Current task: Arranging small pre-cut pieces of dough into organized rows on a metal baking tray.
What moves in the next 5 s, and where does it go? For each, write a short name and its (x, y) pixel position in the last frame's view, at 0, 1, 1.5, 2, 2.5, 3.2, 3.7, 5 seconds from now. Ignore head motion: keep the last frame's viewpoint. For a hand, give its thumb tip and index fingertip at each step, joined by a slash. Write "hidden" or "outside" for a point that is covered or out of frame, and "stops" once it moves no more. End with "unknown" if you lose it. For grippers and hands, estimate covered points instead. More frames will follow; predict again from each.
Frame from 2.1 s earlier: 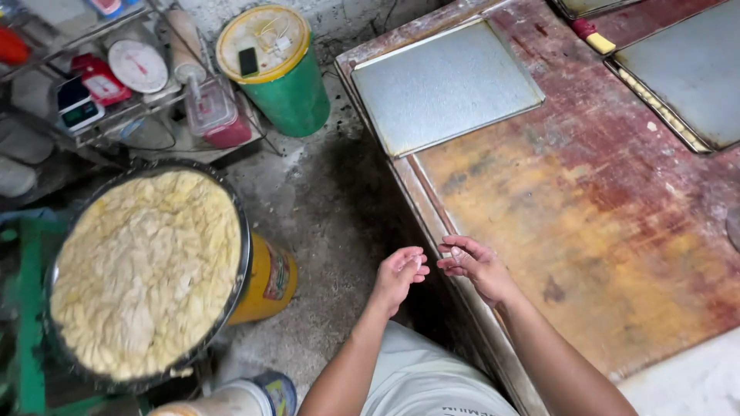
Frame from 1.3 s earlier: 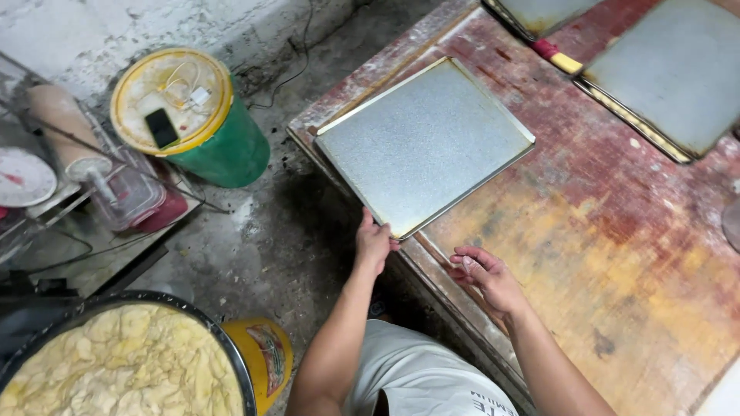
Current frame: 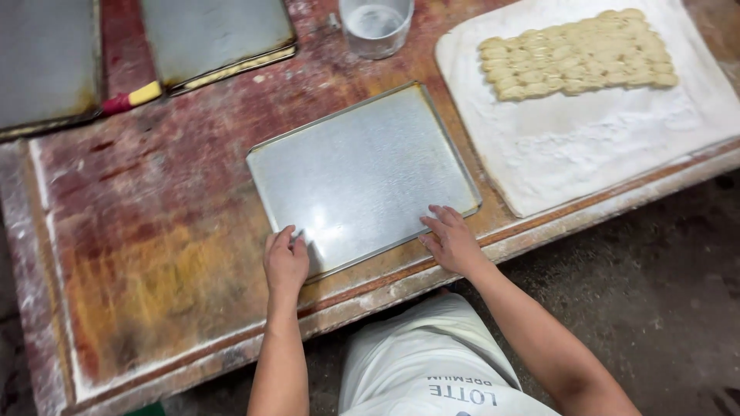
small dough piece: hidden (667, 79) (639, 113) (490, 162) (452, 204) hidden hidden hidden
left hand: (300, 240)/(292, 227) (643, 119)/(641, 111) (600, 110)/(600, 103) (488, 170)/(484, 157) (446, 213)/(444, 201) (482, 225)/(454, 201) (475, 212)/(452, 188) (443, 181)/(437, 175)
right hand: (420, 237)/(422, 220) (664, 88)/(661, 81) (642, 120)/(640, 117) (502, 168)/(489, 155) (457, 207)/(452, 198) (475, 230)/(454, 202) (492, 210)/(481, 174) (480, 172)/(470, 161)

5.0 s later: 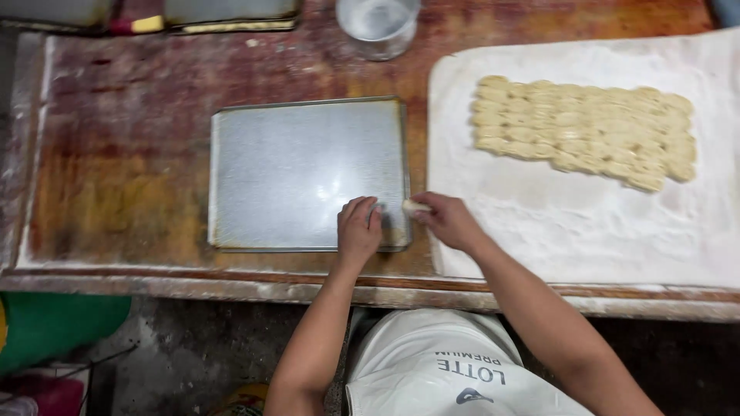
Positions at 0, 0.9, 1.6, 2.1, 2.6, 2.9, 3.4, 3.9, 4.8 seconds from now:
small dough piece: (415, 208) (380, 215) hidden hidden (376, 215) stops
small dough piece: hidden hidden hidden hidden (649, 189) (626, 209) (502, 196) (383, 195) hidden
left hand: (377, 209)/(376, 201) (375, 223)/(376, 211) (382, 244)/(373, 214) (404, 218)/(400, 218) (625, 202)/(632, 187) (622, 214)/(619, 209) (499, 204)/(499, 183) (376, 200)/(377, 190) (407, 207)/(396, 181)
right hand: (416, 215)/(414, 200) (392, 220)/(390, 211) (381, 247)/(384, 215) (433, 234)/(436, 207) (644, 198)/(644, 188) (632, 224)/(628, 218) (514, 206)/(513, 190) (393, 201)/(393, 191) (416, 227)/(424, 192)

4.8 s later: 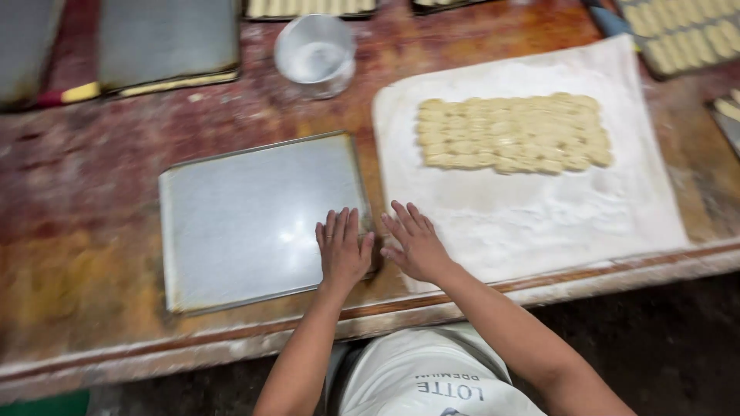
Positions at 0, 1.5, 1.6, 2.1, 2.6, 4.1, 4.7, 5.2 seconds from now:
small dough piece: hidden (414, 223) (372, 220) (339, 214) hidden (335, 217) stops
small dough piece: hidden hidden hidden hidden hidden (502, 205) (338, 196) (331, 201)
left hand: (370, 234)/(355, 212) (409, 225)/(409, 216) (378, 229)/(370, 209) (335, 221)/(333, 210) (341, 229)/(331, 205) (503, 211)/(502, 210) (328, 202)/(330, 196) (327, 206)/(326, 190)
right hand: (383, 253)/(384, 217) (419, 219)/(415, 212) (381, 215)/(378, 209) (342, 216)/(341, 210) (344, 238)/(334, 210) (513, 213)/(509, 210) (344, 196)/(342, 189) (334, 211)/(336, 193)

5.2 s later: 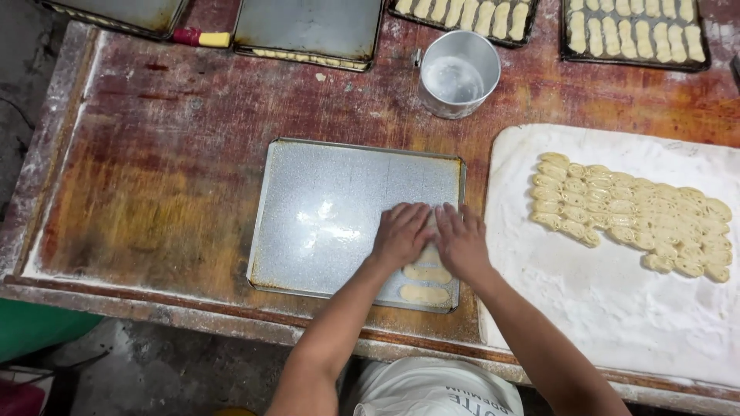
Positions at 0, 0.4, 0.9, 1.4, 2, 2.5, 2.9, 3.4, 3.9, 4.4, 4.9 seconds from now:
small dough piece: hidden hidden (646, 255) (631, 281) (432, 200) stops
small dough piece: hidden hidden hidden hidden hidden hidden hidden (662, 264) (668, 276) (514, 217) (436, 184)
left hand: (432, 228)/(431, 209) (437, 247)/(424, 216) (609, 266)/(612, 260) (630, 289)/(625, 286) (425, 203)/(429, 198) (431, 204)/(433, 186) (443, 227)/(431, 199) (611, 260)/(613, 249) (663, 284)/(657, 282) (510, 226)/(507, 206) (427, 189)/(433, 178)
right hand: (433, 232)/(436, 213) (430, 247)/(437, 216) (649, 264)/(648, 255) (640, 291)/(636, 286) (437, 199)/(438, 195) (435, 213)/(439, 196) (434, 234)/(441, 203) (641, 273)/(643, 264) (677, 295)/(673, 289) (530, 226)/(528, 208) (444, 189)/(443, 179)

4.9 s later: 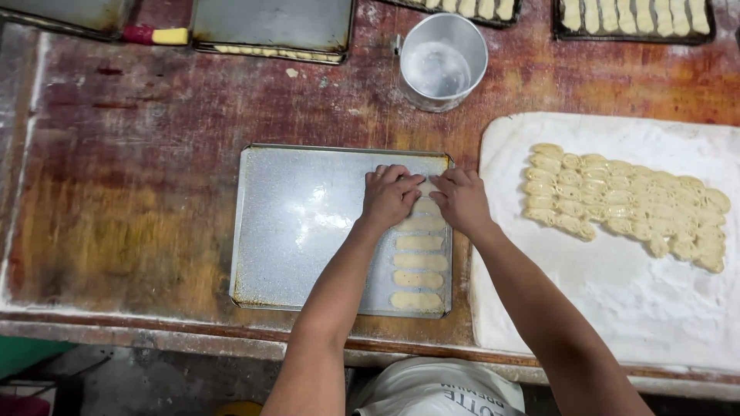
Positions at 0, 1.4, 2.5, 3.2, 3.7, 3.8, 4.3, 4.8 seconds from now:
small dough piece: hidden (697, 259) (477, 203) (420, 163) hidden hidden hidden (414, 166)
left hand: (416, 192)/(421, 180) (678, 273)/(684, 264) (479, 211)/(481, 193) (416, 169)/(419, 161) (431, 193)/(422, 162) (428, 194)/(418, 161) (423, 183)/(413, 160) (590, 245)/(594, 235)
right hand: (434, 191)/(433, 180) (700, 273)/(699, 265) (487, 208)/(485, 191) (426, 172)/(426, 166) (423, 199)/(424, 164) (420, 198)/(425, 168) (414, 197)/(424, 165) (637, 253)/(640, 247)

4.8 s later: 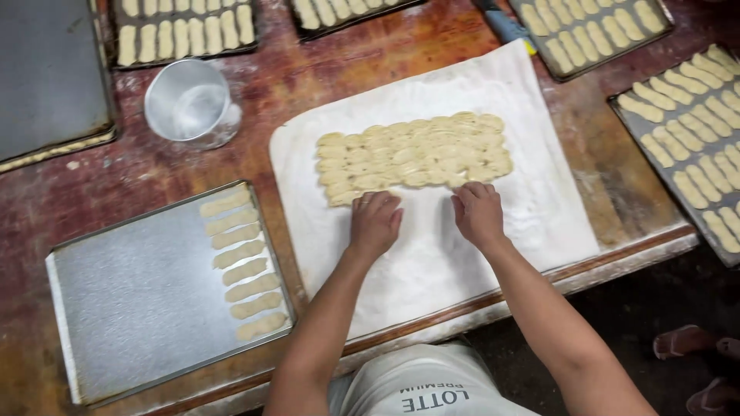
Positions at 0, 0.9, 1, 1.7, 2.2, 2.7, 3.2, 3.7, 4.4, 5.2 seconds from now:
small dough piece: (460, 185) (390, 245) (340, 266) (220, 340) (216, 343) (212, 346) stops
small dough piece: hidden hidden hidden (343, 199) (343, 199) (343, 199) (343, 199) (299, 260) (206, 323) hidden
left hand: (402, 211)/(401, 200) (387, 246)/(387, 236) (336, 265)/(332, 256) (215, 346)/(217, 335) (202, 396)/(198, 351) (197, 363)/(182, 334) (345, 211)/(347, 201) (297, 266)/(299, 257) (205, 330)/(205, 317) (181, 379)/(185, 341)
right hand: (454, 199)/(455, 192) (398, 242)/(391, 228) (345, 275)/(341, 256) (228, 341)/(226, 329) (215, 384)/(208, 346) (201, 393)/(199, 347) (363, 214)/(360, 200) (312, 260)/(295, 233) (216, 328)/(216, 316) (203, 375)/(206, 330)

